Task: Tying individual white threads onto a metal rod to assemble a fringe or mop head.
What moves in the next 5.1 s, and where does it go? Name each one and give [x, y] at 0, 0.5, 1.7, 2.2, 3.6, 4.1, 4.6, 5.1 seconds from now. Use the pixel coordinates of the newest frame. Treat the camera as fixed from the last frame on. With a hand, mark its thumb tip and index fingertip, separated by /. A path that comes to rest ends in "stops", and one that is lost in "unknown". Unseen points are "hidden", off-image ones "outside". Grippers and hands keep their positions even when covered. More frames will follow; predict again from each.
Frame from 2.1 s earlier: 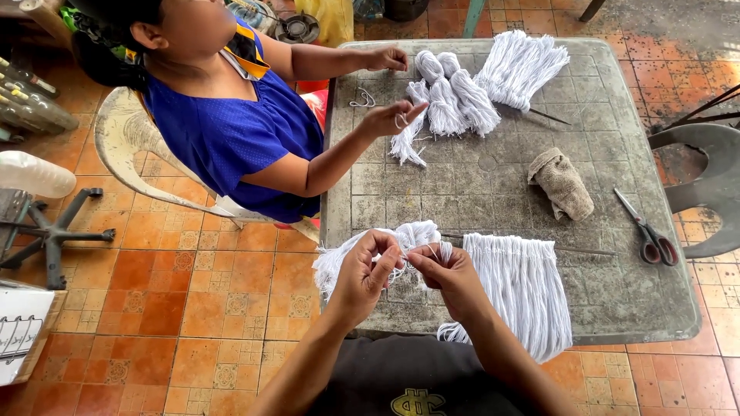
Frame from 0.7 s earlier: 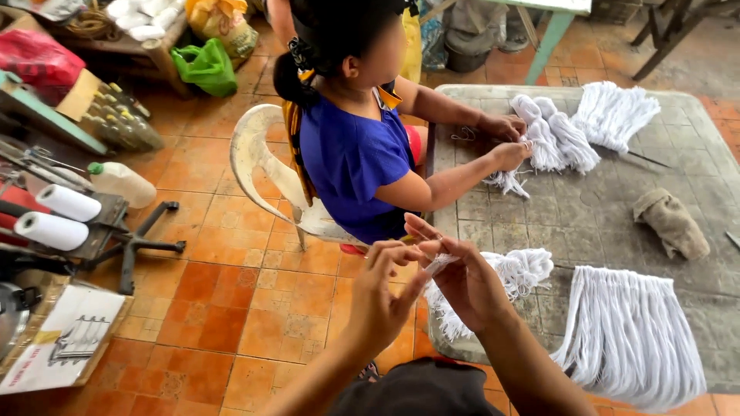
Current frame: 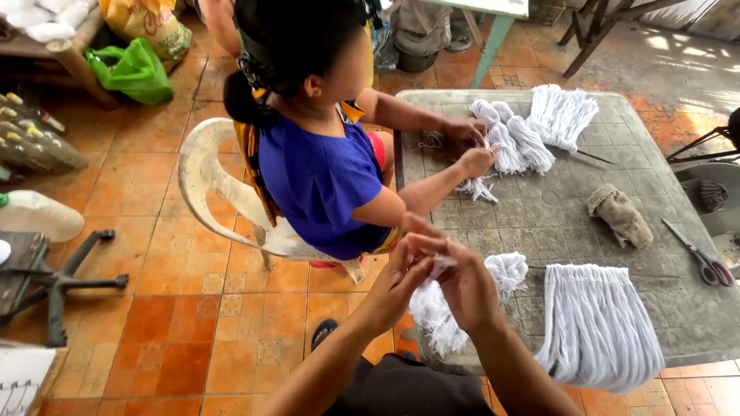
small bunch of white threads: [441, 266] [292, 207] [409, 45] [411, 21] [554, 372] [640, 368] [588, 282] [667, 268]
left hand: [429, 260]/[432, 254] [308, 213]/[309, 214] [311, 196]/[317, 164] [312, 195]/[318, 165] [521, 364]/[502, 379] [515, 296]/[511, 298] [552, 287]/[549, 288] [539, 306]/[537, 297]
right hand: [452, 245]/[410, 242] [280, 206]/[252, 205] [378, 29]/[406, 25] [388, 8]/[400, 14] [615, 352]/[606, 359] [699, 349]/[684, 351] [569, 296]/[564, 271] [643, 271]/[639, 275]

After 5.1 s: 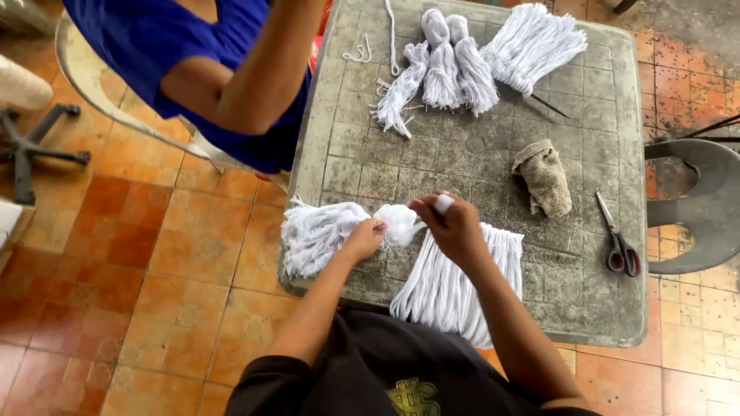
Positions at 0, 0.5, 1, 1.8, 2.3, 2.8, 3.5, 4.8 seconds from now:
small bunch of white threads: [442, 207] [437, 233] [453, 246] [410, 264] [398, 266] [407, 252] stops
left hand: [379, 237]/[385, 229] [405, 232]/[436, 217] [342, 235]/[343, 251] [386, 236]/[401, 248] [405, 242]/[402, 255] [384, 256]/[385, 271] [378, 278]/[376, 288] [403, 240]/[398, 248]
right hand: [412, 205]/[411, 210] [414, 240]/[421, 246] [450, 231]/[449, 244] [406, 258]/[402, 265] [409, 237]/[398, 245] [422, 224]/[416, 222] [435, 222]/[430, 220] [406, 235]/[397, 245]

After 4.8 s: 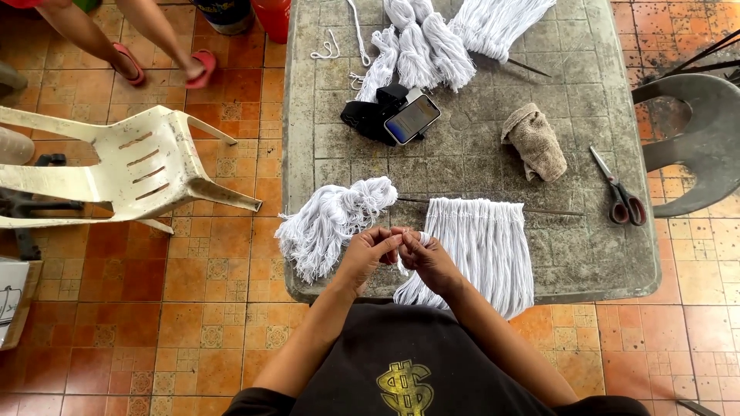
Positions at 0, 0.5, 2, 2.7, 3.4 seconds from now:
small bunch of white threads: [412, 245] [446, 226] [417, 215] [409, 236] [395, 245]
left hand: [403, 236]/[398, 245] [348, 228]/[355, 219] [392, 208]/[387, 212] [379, 233]/[375, 239] [366, 262]/[364, 241]
right hand: [404, 232]/[397, 243] [487, 185]/[479, 183] [391, 231]/[389, 225] [383, 250]/[383, 250] [383, 265]/[385, 268]

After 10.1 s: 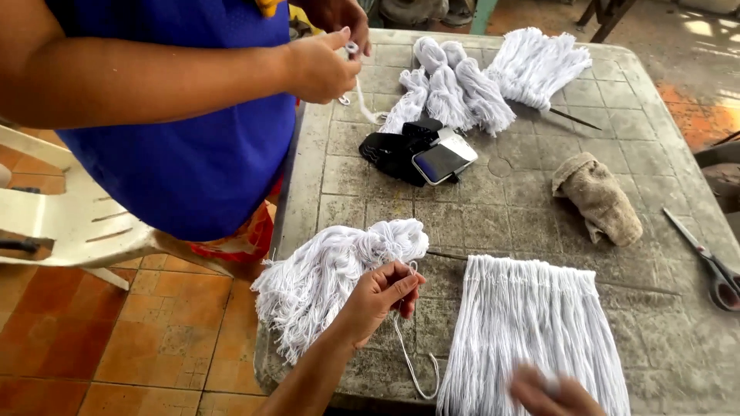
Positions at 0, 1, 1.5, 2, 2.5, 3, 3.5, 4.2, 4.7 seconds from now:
small bunch of white threads: hidden [460, 289] [478, 310] [479, 311] [480, 303] [463, 299] [469, 306] [479, 300] [425, 232]
left hand: [417, 282]/[419, 289] [431, 325]/[432, 323] [435, 318]/[434, 302] [432, 304]/[429, 308] [448, 305]/[452, 304] [419, 300]/[418, 301] [415, 301]/[411, 295] [430, 311]/[430, 301] [376, 224]/[378, 213]
right hand: [565, 387]/[530, 373] [423, 304]/[420, 300] [450, 317]/[446, 311] [447, 314]/[448, 314] [455, 296]/[449, 306] [450, 297]/[440, 309] [438, 306]/[433, 302] [450, 306]/[434, 293] [387, 234]/[388, 233]

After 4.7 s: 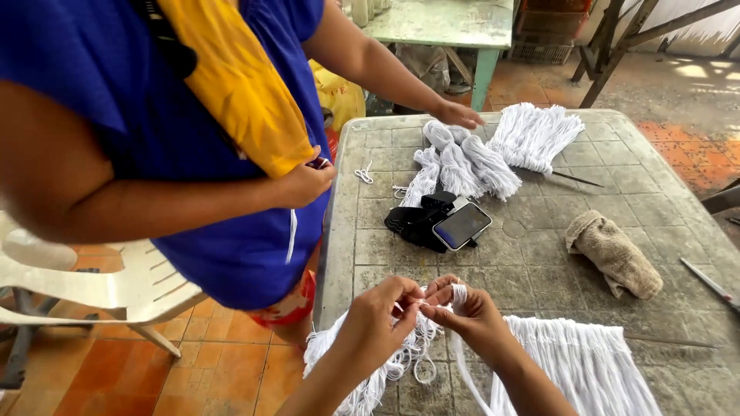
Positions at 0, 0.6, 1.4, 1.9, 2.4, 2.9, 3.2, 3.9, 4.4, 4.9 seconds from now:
small bunch of white threads: [457, 310] [519, 322] [534, 352] [484, 342] [445, 313] [450, 332] [509, 324] [439, 306] [460, 297] [469, 327]
left hand: [416, 305]/[418, 297] [433, 305]/[423, 285] [512, 386]/[486, 391] [462, 315]/[459, 325] [430, 330]/[443, 337] [434, 357]/[443, 362] outside/[323, 414] [386, 357]/[390, 346] [402, 344]/[403, 335] [410, 307]/[437, 298]
right hand: [425, 313]/[426, 311] [576, 262]/[488, 246] [553, 292]/[515, 295] [494, 312]/[430, 307] [465, 275]/[415, 258] [493, 268]/[451, 264] [620, 225]/[598, 251] [408, 314]/[413, 313] [432, 303]/[435, 305] [434, 333]/[437, 335]

